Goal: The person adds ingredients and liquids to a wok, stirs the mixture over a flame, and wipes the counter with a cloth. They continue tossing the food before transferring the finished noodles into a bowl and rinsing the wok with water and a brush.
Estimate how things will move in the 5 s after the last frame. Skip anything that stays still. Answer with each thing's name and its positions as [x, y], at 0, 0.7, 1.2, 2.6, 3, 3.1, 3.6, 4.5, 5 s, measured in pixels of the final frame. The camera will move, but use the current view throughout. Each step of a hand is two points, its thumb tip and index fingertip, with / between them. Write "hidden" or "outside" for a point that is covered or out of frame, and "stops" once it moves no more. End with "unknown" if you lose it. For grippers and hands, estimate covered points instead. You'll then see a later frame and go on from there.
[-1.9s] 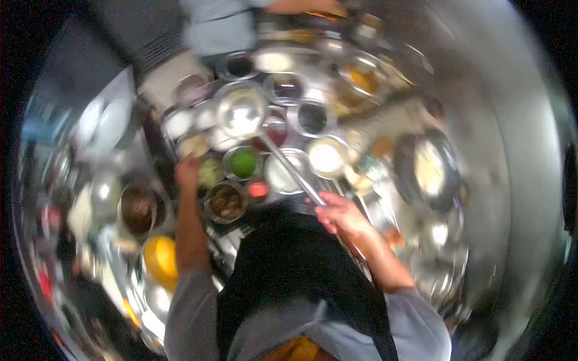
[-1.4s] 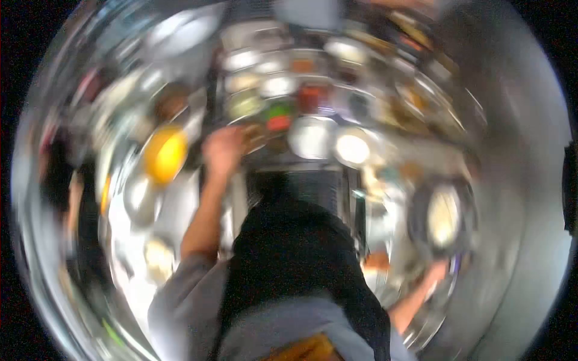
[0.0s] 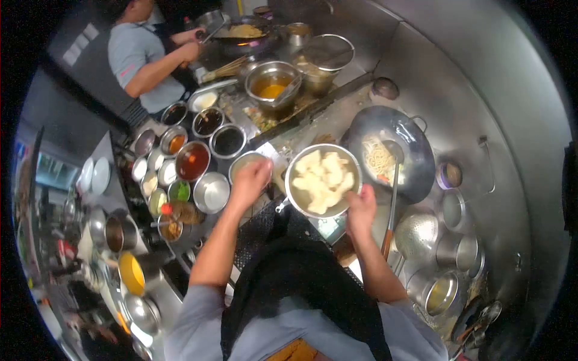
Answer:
long steel ladle with wooden handle: [395, 188] [395, 188] [395, 188] [395, 188] [395, 188] [395, 188] [395, 188] [403, 204] [393, 205]
small shallow steel bowl: [323, 180] [328, 48] [309, 36] [283, 228] [204, 325] [195, 342] [181, 355] stops
round wire mesh strainer: [326, 52] [324, 50] [298, 21] [319, 57] stops
plastic bottle with red cap: [183, 212] [183, 212] [183, 212] [183, 212] [183, 212] [183, 212] [183, 212] [176, 207] [287, 144]
left hand: [270, 163]/[270, 169] [279, 83]/[279, 75] [251, 67]/[249, 57] [251, 226]/[256, 224] [215, 344]/[218, 343] [205, 355]/[210, 353] [221, 301]/[222, 295] [191, 205]/[170, 201] [280, 159]/[283, 131]
right hand: [347, 191]/[349, 186] [363, 73]/[364, 73] [334, 46]/[338, 46] [312, 227]/[313, 223] [230, 307]/[225, 299] [226, 315]/[219, 306] [339, 304]/[337, 302] [377, 241]/[382, 235] [370, 249]/[374, 243]

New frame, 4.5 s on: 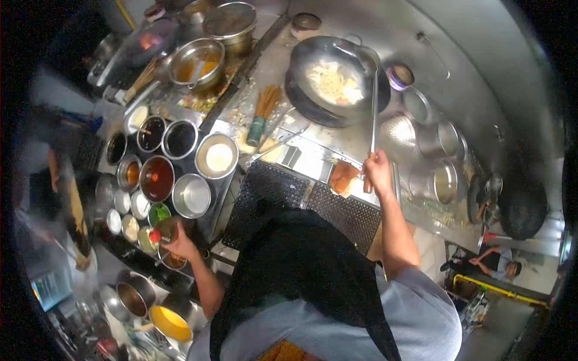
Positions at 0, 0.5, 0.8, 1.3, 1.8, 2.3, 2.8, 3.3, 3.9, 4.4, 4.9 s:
long steel ladle with wooden handle: [375, 113] [368, 117] [374, 114] [382, 108] [382, 96] [379, 103] [287, 151] [211, 159] [198, 152] [188, 159] [186, 163]
plastic bottle with red cap: [166, 232] [244, 104] [306, 66] [305, 58] [289, 66] [252, 153] [178, 251] [180, 245] stops
left hand: [179, 220]/[158, 230] [245, 120]/[235, 92] [320, 70]/[320, 61] [321, 56]/[316, 54] [305, 56]/[297, 59] [268, 156]/[235, 146] [186, 243]/[163, 251] [175, 274]/[167, 272] [135, 236]/[142, 229] [150, 223]/[155, 219] [151, 227]/[157, 222]
right hand: [369, 156]/[370, 149] [368, 165]/[367, 158] [377, 162]/[377, 157] [389, 152]/[386, 150] [386, 126]/[387, 121] [387, 145]/[390, 137] [322, 206]/[312, 191] [247, 190]/[239, 182] [237, 176]/[230, 172] [216, 193]/[212, 185] [214, 200]/[214, 192]

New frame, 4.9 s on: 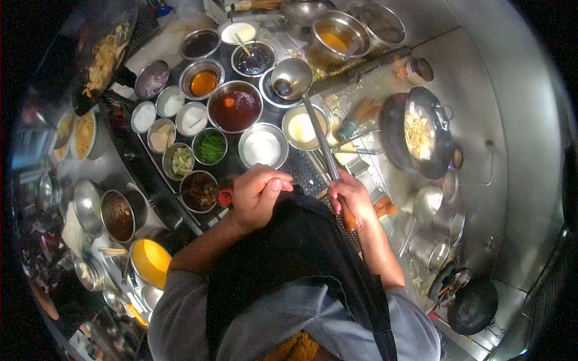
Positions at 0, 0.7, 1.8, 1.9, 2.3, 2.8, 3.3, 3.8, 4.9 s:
long steel ladle with wooden handle: [316, 126] [408, 166] [428, 171] [431, 179] hidden hidden hidden hidden hidden
white wiping cloth: hidden hidden hidden hidden hidden hidden outside outside [239, 348]
left hand: [277, 177]/[286, 176] [335, 172]/[342, 168] [366, 193]/[396, 180] [347, 204]/[372, 186] [239, 295]/[253, 270] outside outside outside/[234, 355] [242, 359]/[229, 335]
right hand: [332, 182]/[327, 172] [415, 223]/[409, 209] [425, 200]/[434, 192] [432, 199]/[443, 192] [367, 213]/[375, 195] [215, 325]/[192, 322] outside outside [244, 357]/[237, 352]

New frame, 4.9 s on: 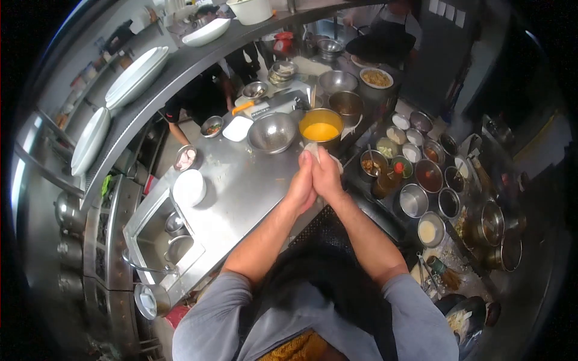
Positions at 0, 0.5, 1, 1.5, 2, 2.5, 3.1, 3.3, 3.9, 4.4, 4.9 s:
long steel ladle with wooden handle: hidden hidden [452, 342] [439, 354] [489, 303] [454, 139] [444, 136] [444, 135] [446, 131] [461, 139] [483, 298]
white wiping cloth: [318, 153] [256, 164] hidden hidden hidden hidden hidden hidden hidden hidden hidden
left hand: [305, 152]/[322, 152] [247, 164]/[247, 153] [117, 80]/[112, 75] [435, 273]/[438, 273] [447, 302]/[461, 292] [426, 150]/[432, 146] [427, 145]/[429, 144] [427, 144]/[428, 146] [430, 140]/[432, 141] [437, 145]/[440, 145] [460, 280]/[468, 280]
right hand: [310, 153]/[310, 151] [270, 200]/[259, 184] [443, 262]/[451, 254] [403, 357]/[403, 356] [426, 292]/[439, 298] [360, 312]/[366, 318] [347, 312]/[352, 314] [350, 309]/[352, 308] [343, 311]/[351, 319] [331, 314]/[335, 323] [310, 323]/[310, 335]

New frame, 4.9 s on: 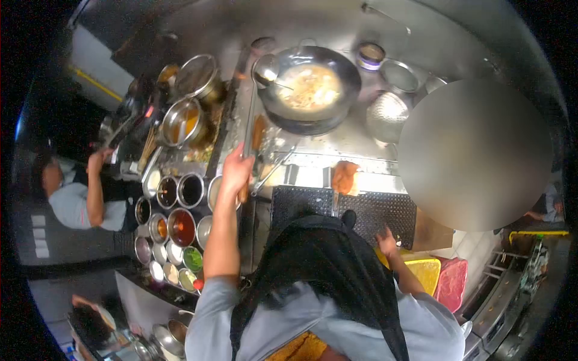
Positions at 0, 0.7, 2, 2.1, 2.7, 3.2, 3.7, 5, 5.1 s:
long steel ladle with wooden handle: [251, 117] [333, 100] [271, 113] [269, 109] [275, 99] [306, 65] [413, 93] [320, 183] [284, 210]
perforated steel skimmer: [387, 117] [387, 117] [387, 117] [387, 117] [387, 117] [389, 117] [397, 132] [403, 126] [398, 128]
left hand: [249, 157]/[243, 140] [313, 131]/[313, 126] [238, 157]/[243, 138] [248, 151]/[250, 132] [272, 128]/[269, 113] [284, 115]/[283, 92] [404, 120]/[399, 108] [309, 246]/[299, 225] [288, 268]/[275, 249]
right hand: [378, 234]/[388, 223] [403, 240]/[410, 233] [369, 239]/[377, 232] [370, 239]/[377, 232] [372, 259]/[377, 254] [420, 180]/[431, 175] [417, 184]/[411, 185] [409, 180]/[413, 172] [383, 182]/[384, 175]

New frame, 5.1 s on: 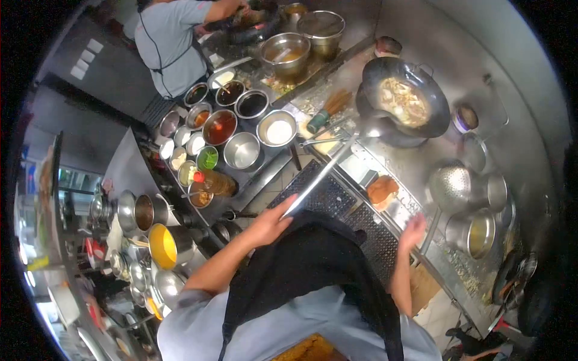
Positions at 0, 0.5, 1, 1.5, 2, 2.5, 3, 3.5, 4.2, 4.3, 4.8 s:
long steel ladle with wooden handle: [334, 162] [250, 157] [260, 150] [266, 149] [271, 154] [263, 150] [264, 151] [264, 152] [264, 153] [263, 154] [254, 156]
left hand: [292, 218]/[296, 193] [239, 203]/[235, 181] [245, 209]/[244, 181] [256, 199]/[253, 173] [254, 207]/[255, 178] [251, 206]/[249, 177] [255, 200]/[253, 172] [248, 206]/[248, 178] [252, 199]/[251, 172] [251, 200]/[248, 177] [243, 197]/[240, 177]
right hand: [411, 217]/[415, 212] [285, 137]/[284, 141] [286, 141]/[285, 138] [289, 139]/[289, 137] stops

